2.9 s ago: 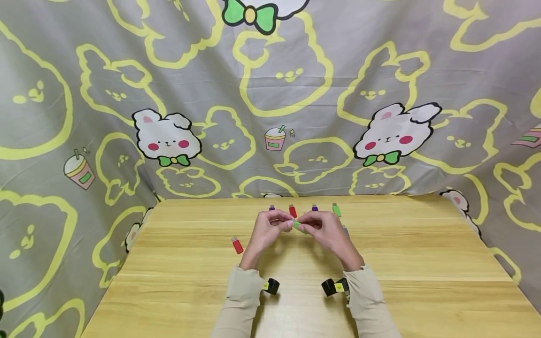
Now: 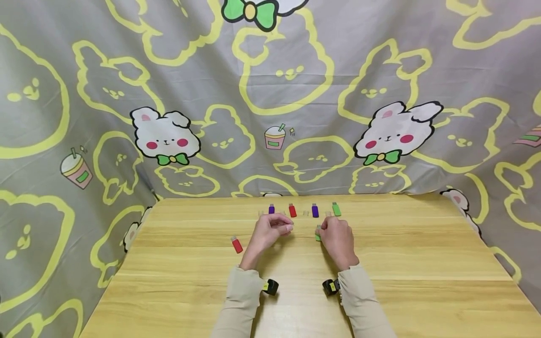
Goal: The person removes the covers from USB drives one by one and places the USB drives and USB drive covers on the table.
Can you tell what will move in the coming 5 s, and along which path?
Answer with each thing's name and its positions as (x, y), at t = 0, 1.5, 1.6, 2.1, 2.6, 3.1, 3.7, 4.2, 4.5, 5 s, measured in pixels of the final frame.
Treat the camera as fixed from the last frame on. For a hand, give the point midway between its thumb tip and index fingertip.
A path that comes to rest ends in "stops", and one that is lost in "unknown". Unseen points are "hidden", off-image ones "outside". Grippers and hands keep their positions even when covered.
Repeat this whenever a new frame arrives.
clear USB cover: (292, 225) (312, 233) stops
left hand: (292, 227) (312, 231) (312, 231) (300, 219) (259, 204) (224, 203) (209, 212) (207, 214) (208, 215) (213, 213)
right hand: (321, 233) (353, 211) (353, 212) (346, 212) (331, 214) (295, 227) (243, 282) (230, 302) (231, 306) (236, 298)

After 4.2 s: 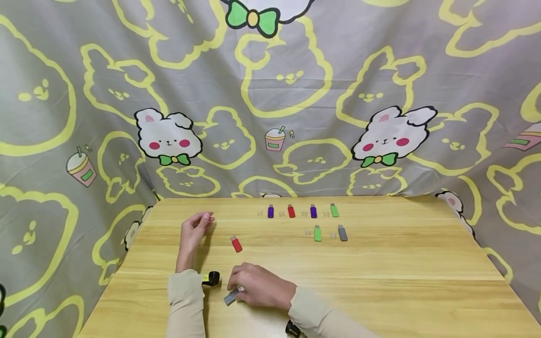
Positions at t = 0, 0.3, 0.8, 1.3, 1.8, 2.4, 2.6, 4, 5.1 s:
gray USB drive: (232, 297) (232, 300) (236, 290) (260, 243) (295, 221) (293, 219) (291, 219) (300, 223) (296, 227)
clear USB cover: (240, 289) hidden hidden hidden (294, 228) (287, 223) (285, 221) (270, 216) (265, 220)
left hand: (208, 214) (209, 214) (213, 213) (240, 208) (269, 215) (287, 224) (286, 223) (272, 218) (265, 220)
right hand: (230, 299) (230, 303) (236, 295) (255, 245) (292, 217) (297, 215) (295, 217) (301, 225) (297, 227)

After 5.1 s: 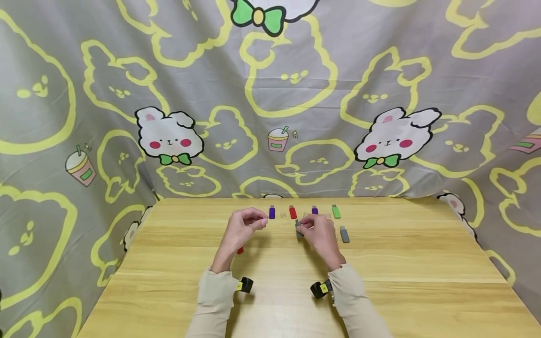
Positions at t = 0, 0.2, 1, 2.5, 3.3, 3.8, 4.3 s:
clear USB cover: (268, 221) (268, 221) (270, 223) (290, 234) stops
left hand: (267, 222) (268, 223) (270, 225) (291, 233) (257, 207) (225, 204) (217, 207)
right hand: (299, 228) (295, 232) (300, 235) (337, 219) (320, 219) (279, 229) (241, 238)

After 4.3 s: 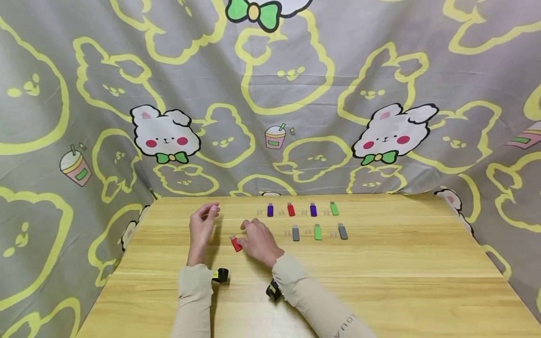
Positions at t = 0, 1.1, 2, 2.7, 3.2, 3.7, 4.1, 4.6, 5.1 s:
red USB drive: (237, 244) (261, 231) (288, 220) (283, 221) (283, 221) (284, 224) (289, 225) (296, 221) (279, 229)
clear USB cover: (232, 238) (256, 230) (284, 215) (279, 217) (278, 218) (280, 220) (274, 215) (257, 216) (251, 218)
left hand: (215, 206) (234, 208) (270, 214) (280, 218) (279, 219) (280, 221) (272, 217) (257, 215) (250, 218)
right hand: (239, 237) (258, 235) (286, 220) (283, 223) (282, 223) (285, 226) (290, 227) (295, 222) (278, 227)

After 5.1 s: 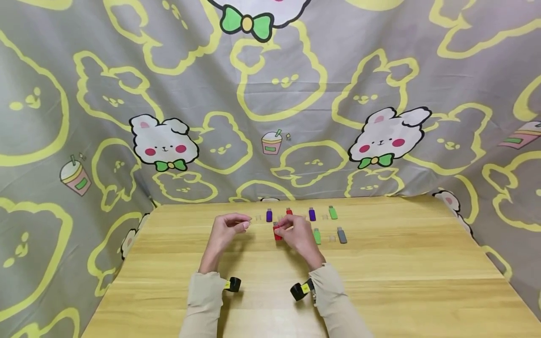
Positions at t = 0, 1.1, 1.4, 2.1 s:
clear USB cover: (249, 223) (252, 230) (255, 232) (259, 238)
left hand: (249, 223) (250, 231) (253, 233) (258, 239)
right hand: (277, 232) (272, 236) (279, 227) (340, 222)

